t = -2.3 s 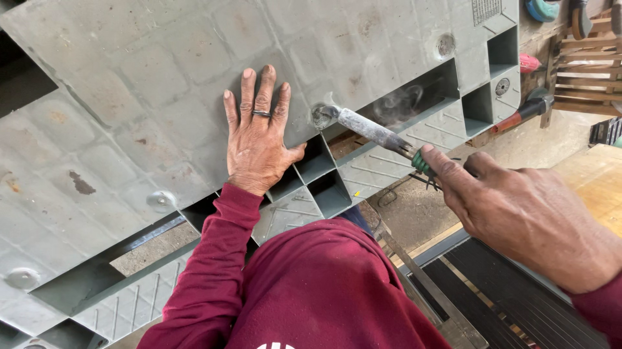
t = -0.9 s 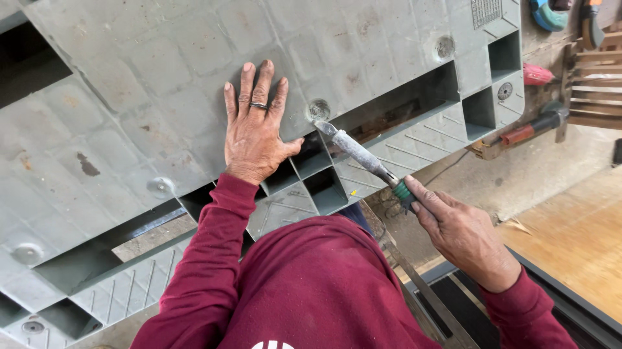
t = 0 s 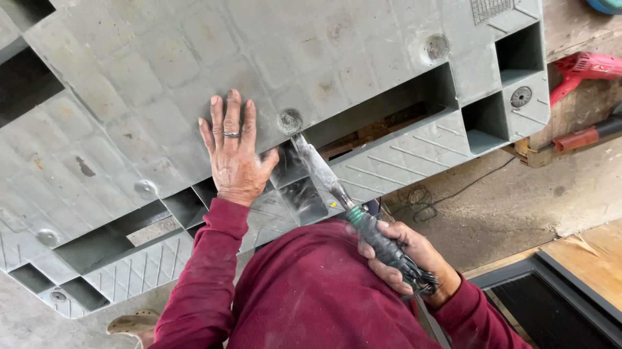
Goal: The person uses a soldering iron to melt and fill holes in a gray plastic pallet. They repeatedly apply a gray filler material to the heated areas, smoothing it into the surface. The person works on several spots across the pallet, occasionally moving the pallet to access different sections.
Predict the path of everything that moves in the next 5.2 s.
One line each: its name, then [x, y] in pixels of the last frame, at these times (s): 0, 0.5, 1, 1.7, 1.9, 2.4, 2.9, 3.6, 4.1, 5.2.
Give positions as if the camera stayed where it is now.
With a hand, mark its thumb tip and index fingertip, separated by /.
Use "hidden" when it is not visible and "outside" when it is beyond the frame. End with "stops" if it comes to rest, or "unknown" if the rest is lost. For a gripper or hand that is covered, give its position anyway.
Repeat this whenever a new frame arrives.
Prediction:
soldering iron with green and black handle: [348, 205] [333, 208] [356, 220] [337, 209] [338, 210] [354, 184] [362, 174] [347, 205] [352, 195] [360, 189]
right hand: [385, 222]/[351, 230] [371, 228]/[328, 240] [365, 264]/[371, 219] [345, 252]/[352, 208] [346, 253]/[355, 209] [369, 230]/[365, 185] [409, 226]/[378, 179] [364, 251]/[366, 200] [363, 244]/[372, 197] [366, 231]/[378, 190]

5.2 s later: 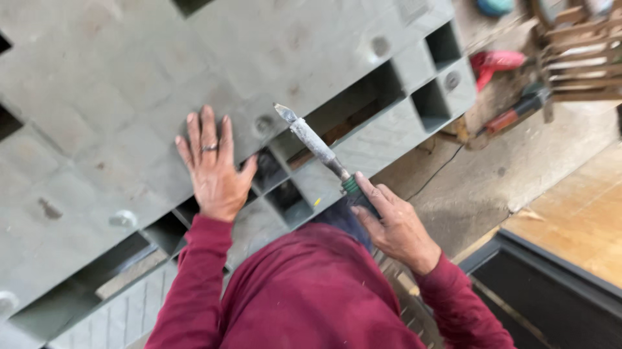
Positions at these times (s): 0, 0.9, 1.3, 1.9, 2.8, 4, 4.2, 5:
soldering iron with green and black handle: [343, 174] outside [559, 69] [570, 47] outside outside outside outside
left hand: [255, 157]/[225, 118] [499, 56]/[505, 8] [489, 86]/[506, 59] [542, 74]/[544, 48] outside outside outside outside
right hand: [356, 212]/[359, 171] [495, 38]/[508, 7] [548, 107]/[585, 66] [549, 84]/[579, 51] outside outside outside outside

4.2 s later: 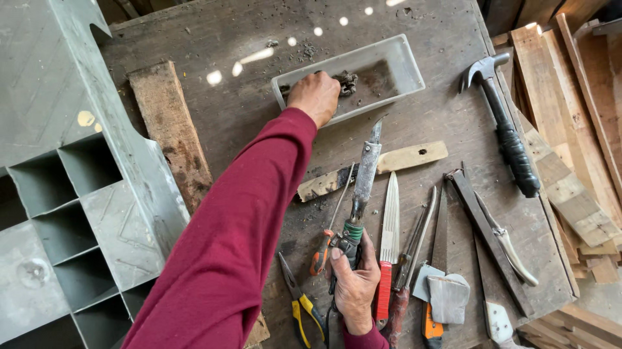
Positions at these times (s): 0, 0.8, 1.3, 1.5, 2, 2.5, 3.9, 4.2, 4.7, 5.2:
soldering iron with green and black handle: [355, 219] outside outside outside outside outside outside outside outside outside
crumpled gray wad: [344, 83] outside outside outside outside outside outside outside outside outside
left hand: [324, 90]/[325, 94] outside outside outside outside outside outside outside outside outside
right hand: [336, 251]/[351, 226] outside outside outside outside outside outside outside outside outside

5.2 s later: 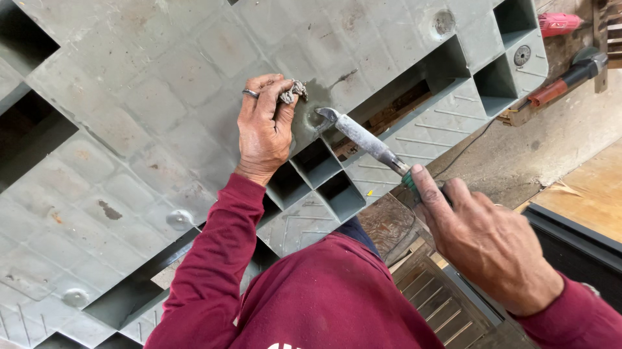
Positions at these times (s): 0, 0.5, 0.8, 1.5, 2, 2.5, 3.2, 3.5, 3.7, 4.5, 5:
soldering iron with green and black handle: [402, 169] [419, 171] [405, 168] [413, 168] [439, 180] [407, 192] [397, 186] [391, 195] [392, 196] [371, 229] [378, 227]
crumpled gray wad: [294, 92] [292, 93] [298, 101] [301, 97] [307, 92] [285, 120] [281, 113] stops
left hand: [293, 96]/[290, 83] [292, 97]/[289, 84] [299, 104]/[296, 92] [311, 114]/[302, 83] [338, 125]/[299, 85] [306, 112]/[294, 100] [301, 109]/[294, 92] [301, 111]/[293, 94] [300, 110]/[293, 93] [300, 105]/[290, 87] [300, 103]/[289, 87]
right hand: [434, 215]/[421, 164] [455, 223]/[436, 169] [434, 217]/[421, 163] [446, 210]/[440, 164] [450, 225]/[458, 180] [424, 235]/[428, 187] [412, 227]/[416, 177] [410, 238]/[409, 188] [409, 239]/[409, 190] [407, 256]/[380, 237] [405, 255]/[381, 231]

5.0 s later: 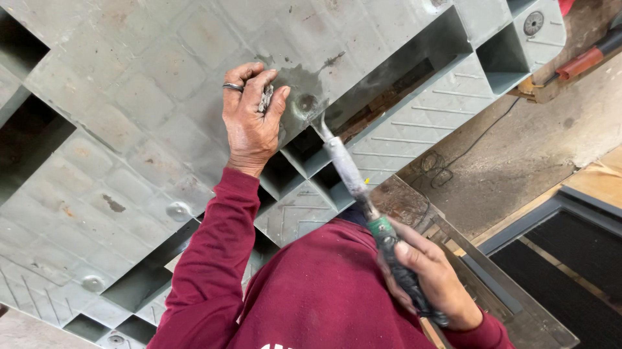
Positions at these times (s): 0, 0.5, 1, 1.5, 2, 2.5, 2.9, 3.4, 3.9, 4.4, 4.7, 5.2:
soldering iron with green and black handle: [372, 214] [362, 208] [361, 204] [368, 197] [377, 188] [396, 186] [412, 199] [410, 161] [412, 131] [403, 121] [408, 124] [434, 141]
crumpled gray wad: [265, 99] [265, 97] [265, 97] [265, 97] [258, 124] [258, 113] [257, 104] [257, 93] [260, 94] [259, 92] [261, 93] [258, 97]
left hand: [286, 89]/[273, 72] [286, 90]/[275, 73] [287, 89]/[275, 73] [287, 87]/[275, 70] [278, 115]/[277, 101] [296, 129]/[310, 102] [314, 130]/[308, 129] [278, 76]/[255, 58] stops
right hand: [399, 244]/[376, 218] [368, 251]/[374, 208] [368, 245]/[376, 203] [374, 235]/[383, 195] [383, 229]/[391, 188] [399, 225]/[413, 189] [437, 237]/[415, 219] [458, 170]/[436, 184] [460, 114]/[470, 143] [450, 102]/[479, 134] [454, 110]/[469, 139] [452, 180]/[435, 150]

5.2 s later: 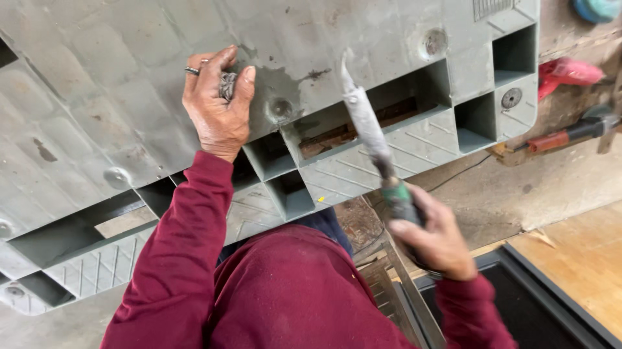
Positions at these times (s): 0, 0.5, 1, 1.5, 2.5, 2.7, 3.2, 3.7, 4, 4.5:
soldering iron with green and black handle: [390, 180] [363, 151] [356, 156] [290, 188] [114, 250] [123, 247] [50, 266] [5, 255] [13, 256] [1, 254]
crumpled gray wad: [226, 86] [225, 86] [223, 86] [211, 132] [69, 261] [68, 264] outside outside outside outside
left hand: [252, 68]/[234, 49] [250, 69]/[234, 53] [247, 67]/[232, 53] [197, 113]/[205, 97] [82, 260]/[54, 248] [82, 264]/[55, 253] [6, 300]/outside outside outside outside
right hand: [394, 224]/[390, 189] [355, 184]/[368, 146] [350, 188]/[361, 148] [280, 221]/[294, 184] [123, 281]/[120, 248] [134, 282]/[133, 248] [59, 300]/[66, 263] [6, 278]/[13, 254] [8, 281]/[22, 255] outside/[9, 253]

